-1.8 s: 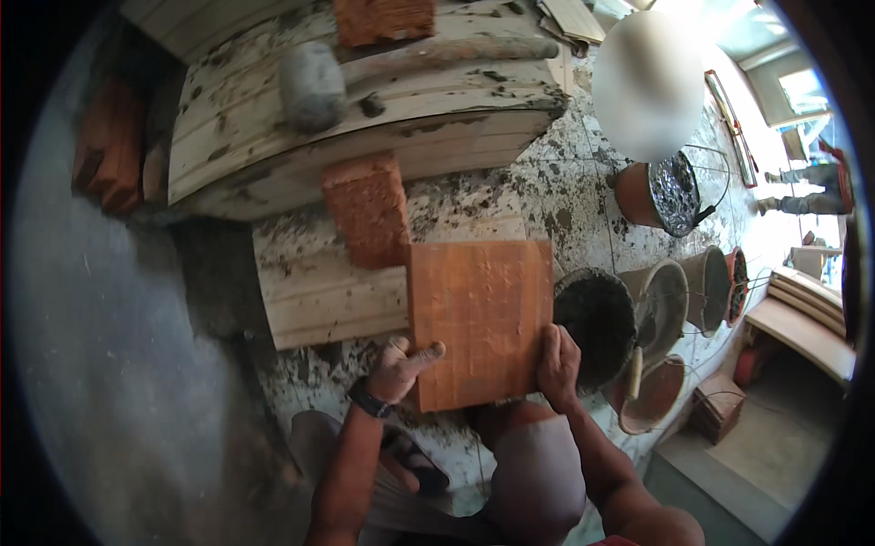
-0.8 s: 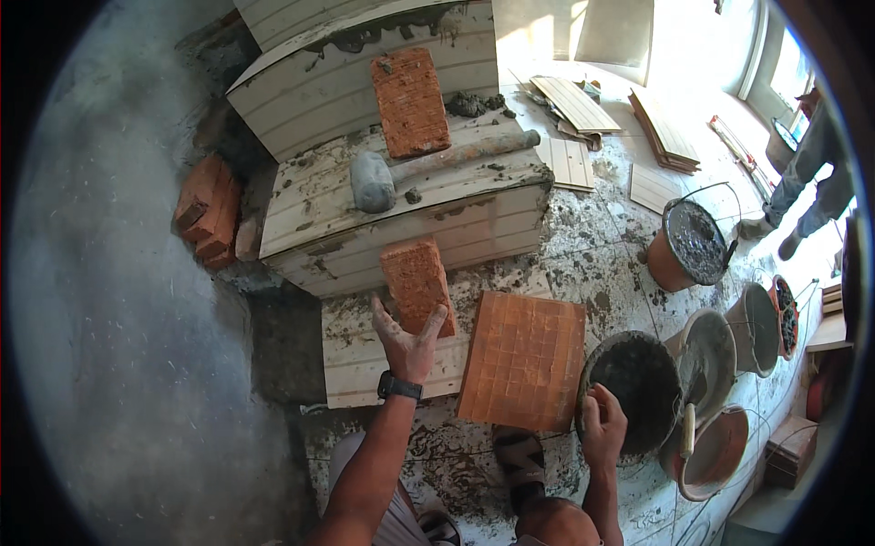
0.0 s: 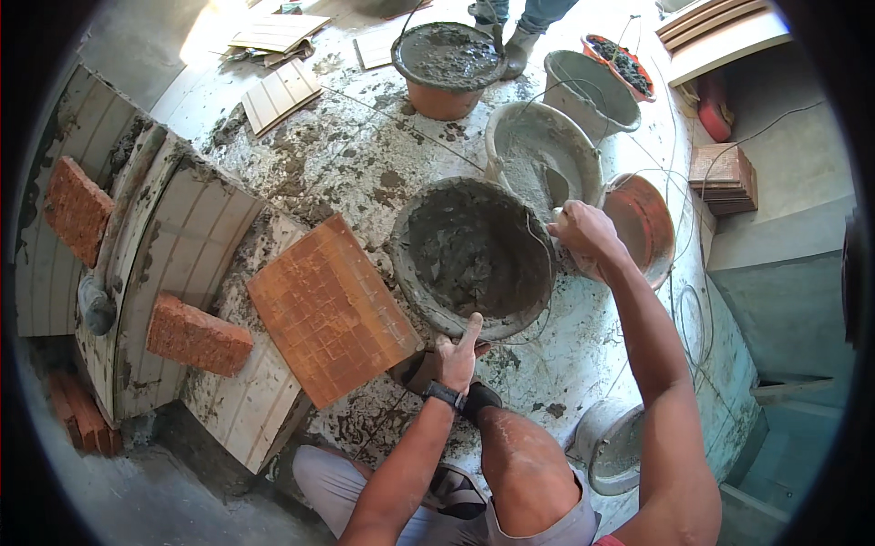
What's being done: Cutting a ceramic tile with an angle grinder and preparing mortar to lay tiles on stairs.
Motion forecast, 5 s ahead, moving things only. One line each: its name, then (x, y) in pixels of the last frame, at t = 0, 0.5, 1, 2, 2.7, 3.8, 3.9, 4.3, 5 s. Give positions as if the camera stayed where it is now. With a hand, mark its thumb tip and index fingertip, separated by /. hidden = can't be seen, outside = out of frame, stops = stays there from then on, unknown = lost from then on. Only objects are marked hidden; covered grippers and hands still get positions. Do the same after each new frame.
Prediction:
dark mortar mixing bucket: (472, 259) (481, 267) (481, 282) (497, 302) (500, 321) (500, 318) (498, 320) (506, 319) (494, 320)
wooden-handled masonry trowel: (556, 194) (561, 193) (555, 204) (552, 224) (558, 284) (542, 287) (541, 294) (559, 288) (549, 305)
left hand: (476, 322)/(464, 320) (471, 339)/(471, 337) (463, 352)/(460, 344) (448, 363)/(447, 359) (432, 349)/(431, 343) (435, 343)/(434, 341) (436, 341)/(432, 348) (443, 343)/(444, 344) (428, 343)/(434, 334)
right hand: (557, 222)/(573, 221) (587, 254)/(591, 247) (569, 263)/(579, 257) (586, 279)/(590, 283) (603, 292)/(618, 304) (582, 323)/(600, 321) (583, 328)/(601, 325) (594, 320)/(609, 315) (594, 316)/(598, 309)

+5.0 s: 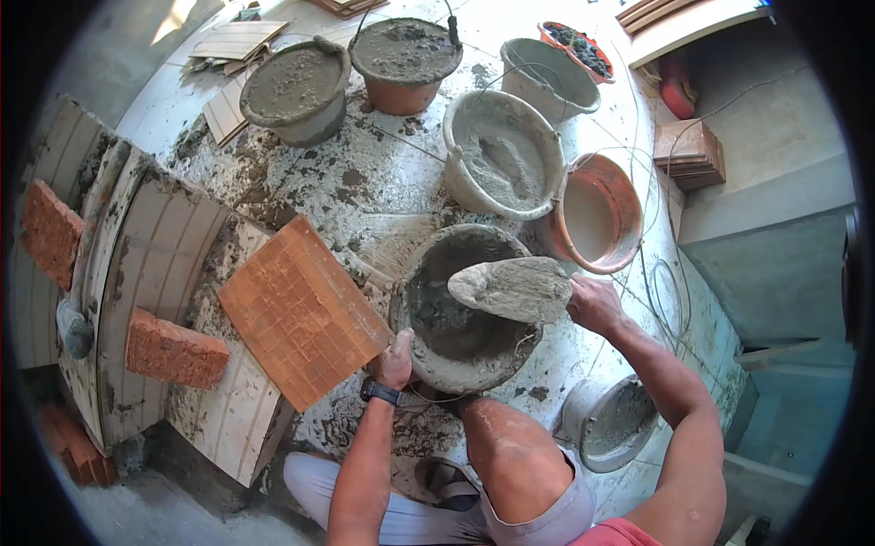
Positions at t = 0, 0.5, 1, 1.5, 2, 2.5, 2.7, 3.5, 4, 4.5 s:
wooden-handled masonry trowel: (521, 289) (523, 258) (535, 267) (535, 247) (532, 270) (547, 272) (561, 243) (583, 254) (519, 233) (534, 225)
left hand: (403, 338)/(409, 328) (406, 340)/(411, 331) (417, 332)/(416, 328) (402, 333)/(405, 322) (416, 338)/(412, 329) (407, 332)/(412, 319) (410, 331)/(413, 324) (420, 322)/(411, 309) (415, 321)/(406, 310) (422, 321)/(416, 308)
right hand: (567, 297)/(571, 290) (567, 327)/(582, 315) (579, 309)/(594, 302) (586, 288)/(595, 283) (582, 293)/(599, 298) (593, 292)/(606, 300) (598, 284)/(607, 291) (591, 287)/(594, 274) (545, 282)/(563, 290) (539, 289)/(553, 290)

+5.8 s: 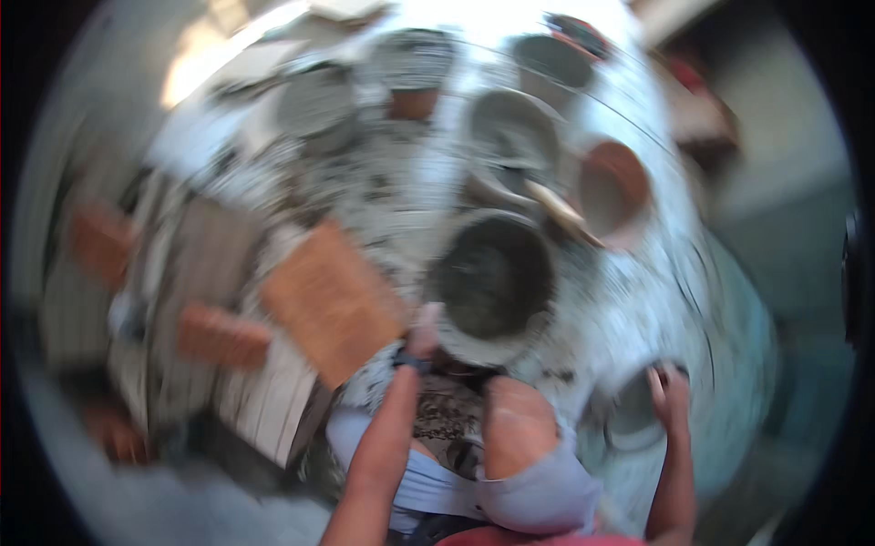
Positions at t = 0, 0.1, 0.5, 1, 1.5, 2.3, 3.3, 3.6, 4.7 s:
dark mortar mixing bucket: (489, 285) (481, 282) (496, 289) (484, 286) (486, 290) (475, 272) (474, 292) stops
left hand: (441, 312)/(444, 309) (450, 311)/(450, 304) (453, 286)/(442, 281) (441, 300)/(439, 289) (441, 296)/(429, 293) (437, 319)/(426, 310) (291, 440)/(281, 425) (300, 368)/(297, 348) (88, 363)/(84, 361)
right hand: (657, 373)/(662, 378) (644, 350)/(647, 356) (567, 266)/(575, 271) (551, 277)/(557, 280) (555, 298)/(556, 296) (537, 269)/(537, 273) (561, 286)/(562, 280) (578, 290)/(582, 296) unknown

